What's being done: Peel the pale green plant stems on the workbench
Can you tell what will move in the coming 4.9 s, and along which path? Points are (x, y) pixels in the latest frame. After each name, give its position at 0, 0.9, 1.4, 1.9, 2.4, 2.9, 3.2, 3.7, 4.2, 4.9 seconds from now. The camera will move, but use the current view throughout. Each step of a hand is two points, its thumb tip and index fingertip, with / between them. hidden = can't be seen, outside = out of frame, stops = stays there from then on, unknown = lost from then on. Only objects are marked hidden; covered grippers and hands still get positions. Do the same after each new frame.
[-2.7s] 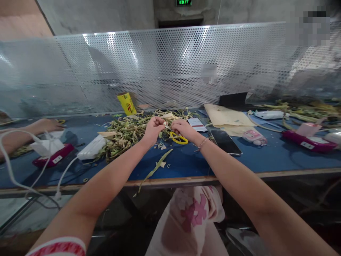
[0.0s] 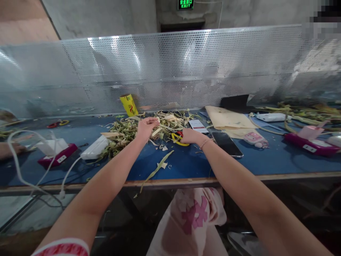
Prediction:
scissors with yellow and red handles: (178, 137) (180, 124) (176, 127) (174, 130) (173, 132) (173, 132) (172, 132) (172, 132) (176, 126) (181, 137)
small pale green stem piece: (158, 122) (153, 120) (150, 117) (148, 115) (151, 116) (151, 116) (151, 115) (150, 117) (150, 119) (157, 121)
left hand: (160, 122)/(158, 120) (153, 120)/(151, 119) (150, 119)/(146, 118) (148, 117)/(144, 116) (150, 118)/(147, 117) (150, 119)/(148, 118) (150, 118)/(147, 117) (149, 118)/(147, 117) (150, 118)/(147, 117) (157, 120)/(155, 119)
right hand: (183, 142)/(184, 140) (187, 131)/(184, 125) (177, 131)/(174, 130) (175, 134)/(174, 137) (174, 136)/(174, 137) (174, 133)/(172, 134) (173, 134)/(169, 135) (174, 133)/(170, 135) (179, 129)/(176, 132) (181, 135)/(179, 132)

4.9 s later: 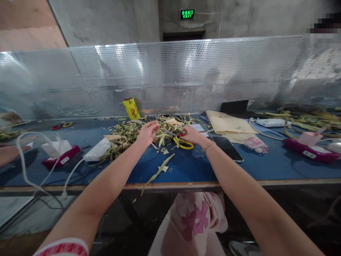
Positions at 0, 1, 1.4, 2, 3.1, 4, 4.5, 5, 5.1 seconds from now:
small pale green stem piece: (158, 124) (166, 131) (169, 132) (170, 130) (168, 129) (168, 128) (168, 129) stops
left hand: (159, 124)/(157, 122) (166, 128)/(164, 126) (168, 131)/(166, 128) (172, 132)/(167, 130) (170, 130)/(167, 127) (171, 132)/(167, 123) (171, 132)/(167, 127) stops
right hand: (182, 139)/(180, 135) (176, 138)/(175, 138) (173, 136)/(172, 135) (169, 135)/(171, 130) (169, 134)/(169, 129) (169, 132)/(166, 130) (169, 132)/(166, 132) (170, 133)/(167, 134) (170, 133)/(168, 135)

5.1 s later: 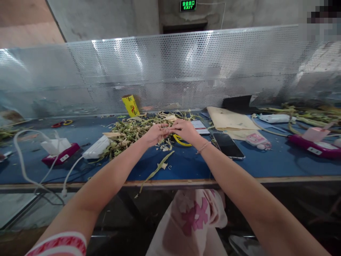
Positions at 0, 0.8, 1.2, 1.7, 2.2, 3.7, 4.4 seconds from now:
small pale green stem piece: (169, 127) (180, 118) (182, 116) (177, 118) (171, 124) stops
left hand: (171, 131)/(167, 125) (172, 145)/(167, 147) (173, 133)/(172, 135) (173, 128)/(170, 127) (173, 129)/(170, 127) (171, 128)/(167, 126) (168, 121)/(167, 123)
right hand: (169, 130)/(167, 132) (181, 119)/(180, 123) (183, 116)/(182, 119) (177, 120)/(177, 120) (173, 123)/(172, 124) stops

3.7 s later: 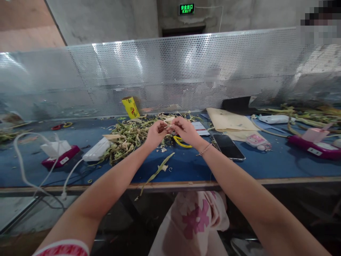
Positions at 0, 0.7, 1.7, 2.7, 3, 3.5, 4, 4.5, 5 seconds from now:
left hand: (171, 130)/(167, 127) (168, 123)/(167, 125) (168, 124)/(168, 126) (172, 131)/(169, 127) (172, 130)/(169, 128) (173, 129)/(170, 128) (171, 128)/(169, 127) (169, 125)/(169, 126) (169, 126)/(166, 127)
right hand: (172, 126)/(172, 126) (172, 126)/(172, 126) (177, 121)/(177, 121) (173, 125)/(173, 125) (173, 125)/(173, 125) (173, 124)/(172, 123) (174, 122)/(175, 122) (173, 123)/(173, 124) (171, 125)/(172, 124)

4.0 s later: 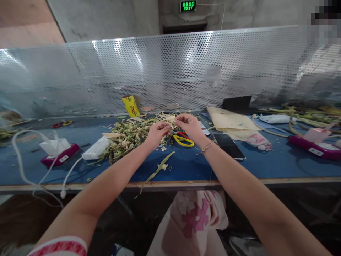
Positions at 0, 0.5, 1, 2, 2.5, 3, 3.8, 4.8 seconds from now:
small pale green stem piece: (173, 123) (171, 122) (169, 123) (170, 125) (169, 123) (169, 125) (169, 130) (169, 130)
left hand: (172, 127)/(169, 126) (169, 124)/(169, 125) (169, 125)/(166, 126) (170, 126)/(167, 125) (169, 125)/(168, 124) (168, 128)/(168, 127) (172, 134)/(170, 133) (174, 136)/(170, 133)
right hand: (175, 121)/(175, 121) (173, 122)/(174, 122) (172, 124)/(172, 123) (168, 126)/(173, 126) (173, 126)/(174, 124) (172, 125)/(171, 128) (174, 130)/(170, 132) (173, 130)/(170, 133)

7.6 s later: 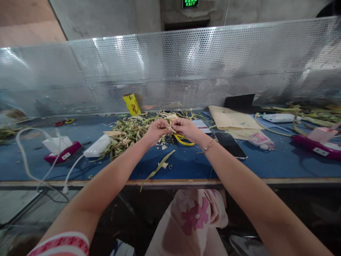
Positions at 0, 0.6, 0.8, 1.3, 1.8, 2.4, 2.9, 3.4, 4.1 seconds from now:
right hand: (171, 127)/(173, 128) (174, 130)/(174, 128) (173, 128)/(174, 127) (173, 128)/(174, 125) (174, 124)/(176, 123) (171, 123)/(174, 125) (169, 126)/(171, 122) (172, 124)/(172, 120) (174, 122)/(173, 124)

